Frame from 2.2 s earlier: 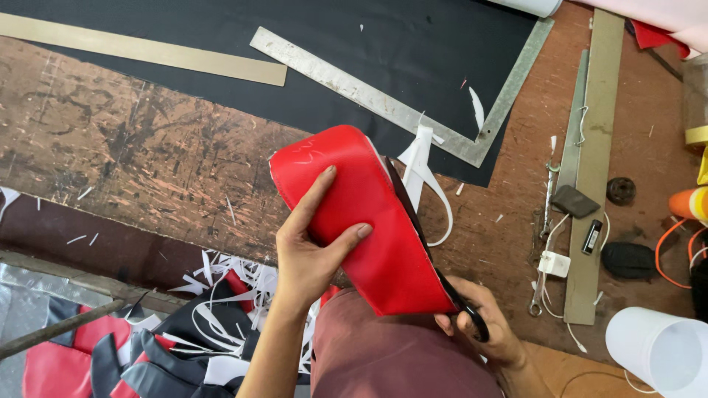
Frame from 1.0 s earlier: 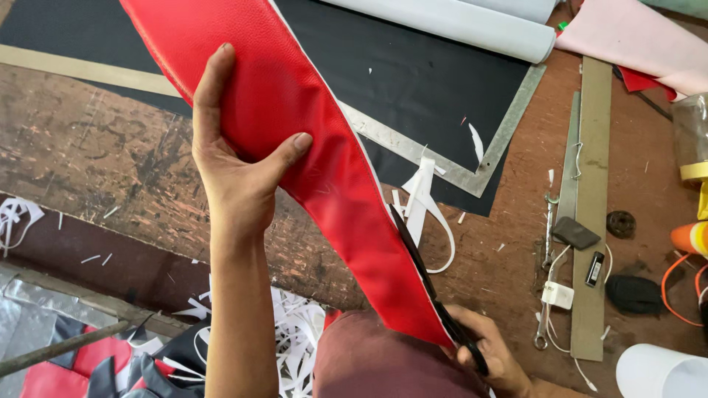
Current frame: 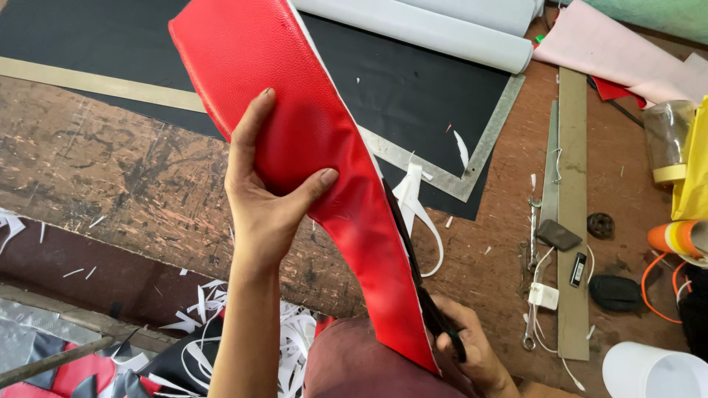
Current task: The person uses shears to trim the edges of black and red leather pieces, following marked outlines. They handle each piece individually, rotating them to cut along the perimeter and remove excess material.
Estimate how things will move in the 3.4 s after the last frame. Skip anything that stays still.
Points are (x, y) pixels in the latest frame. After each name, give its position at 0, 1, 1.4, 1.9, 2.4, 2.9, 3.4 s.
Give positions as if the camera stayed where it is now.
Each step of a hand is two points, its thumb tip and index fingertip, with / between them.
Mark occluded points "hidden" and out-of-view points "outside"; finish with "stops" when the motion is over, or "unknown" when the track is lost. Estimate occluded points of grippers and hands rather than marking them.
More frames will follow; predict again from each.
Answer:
black-handled shears: (420, 283) (424, 274) (433, 263) (444, 245) (449, 233) (460, 212) (460, 175)
red leather piece: (321, 171) (353, 184) (378, 195) (399, 210) (401, 220) (379, 231) outside
left hand: (336, 178)/(274, 98) (367, 216)/(335, 126) (387, 241)/(373, 155) (407, 272)/(399, 196) (401, 298)/(404, 224) (384, 290)/(384, 228) outside
right hand: (443, 341)/(414, 306) (446, 328)/(411, 285) (452, 321)/(411, 276) (459, 314)/(429, 273) (467, 306)/(427, 264) (482, 277)/(445, 257) (488, 192)/(460, 201)

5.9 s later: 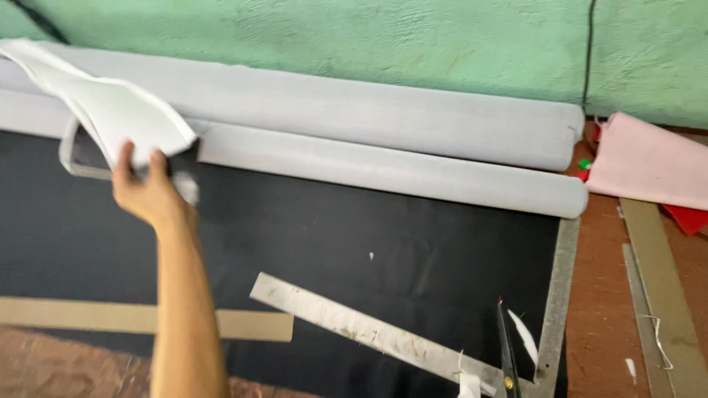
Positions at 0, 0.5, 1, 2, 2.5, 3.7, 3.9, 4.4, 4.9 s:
black-handled shears: (508, 359) outside outside outside outside outside outside outside outside
black leather piece with white backing: (138, 160) (369, 391) outside outside outside outside outside outside outside
long white-backed leather piece: (105, 102) outside stops
left hand: (160, 158)/(128, 144) outside outside outside outside outside outside outside outside
right hand: (504, 362)/(479, 357) outside outside outside outside outside outside outside outside

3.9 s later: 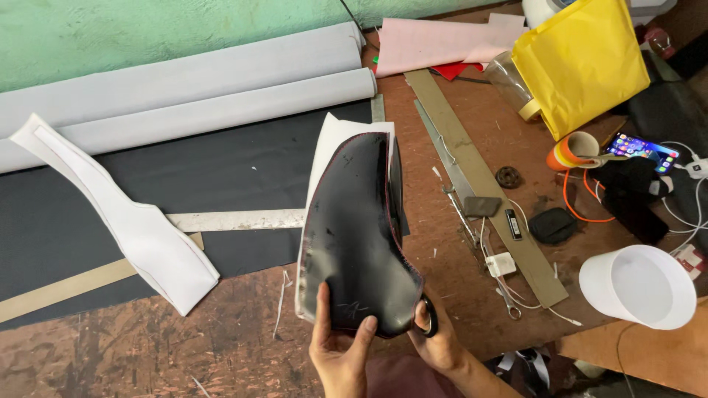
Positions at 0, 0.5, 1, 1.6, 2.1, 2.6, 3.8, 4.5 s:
black-handled shears: (407, 249) (417, 238) (406, 250) (460, 164) (398, 190) (358, 190) (348, 263) (348, 196)
black leather piece with white backing: (352, 232) (366, 246) (363, 263) (355, 264) (342, 284) (335, 281) (310, 314) (295, 327)
left hand: (374, 321)/(328, 284) (383, 336)/(341, 293) (380, 340)/(342, 296) (365, 353)/(332, 314) (352, 377)/(339, 358) (333, 299)/(320, 262) (296, 302)/(270, 266) (307, 321)/(274, 223)
right hand: (426, 308)/(403, 287) (432, 302)/(406, 285) (430, 319)/(404, 288) (445, 236)/(421, 215) (371, 272)/(377, 247) (370, 288)/(362, 253) (394, 341)/(353, 314) (342, 280)/(345, 244)

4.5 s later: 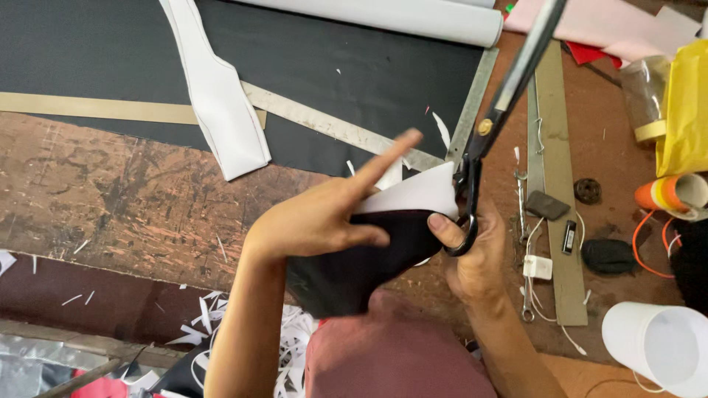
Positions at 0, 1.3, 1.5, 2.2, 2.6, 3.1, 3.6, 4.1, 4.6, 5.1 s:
black-handled shears: (485, 130) (429, 247) (426, 237) (423, 241) (422, 248) (428, 249) (433, 252) (429, 256) (431, 258) (437, 258)
black leather piece with white backing: (371, 238) (333, 130) (341, 138) (345, 138) (339, 139) (344, 144) (352, 146) (343, 140) (351, 147) (367, 165)
left hand: (387, 237)/(407, 123) (382, 159)/(327, 114) (386, 169)/(332, 123) (384, 165)/(331, 121) (383, 168)/(332, 123) (387, 176)/(338, 128) (391, 191)/(353, 132) (386, 204)/(346, 130) (386, 214)/(356, 140) (392, 241)/(385, 170)
right hand: (434, 215)/(447, 180) (455, 318)/(425, 280) (447, 311)/(418, 274) (444, 313)/(415, 279) (442, 317)/(416, 286) (447, 319)/(422, 284) (455, 322)/(429, 288) (458, 325)/(426, 295) (461, 327)/(429, 299) (463, 327)/(432, 295)

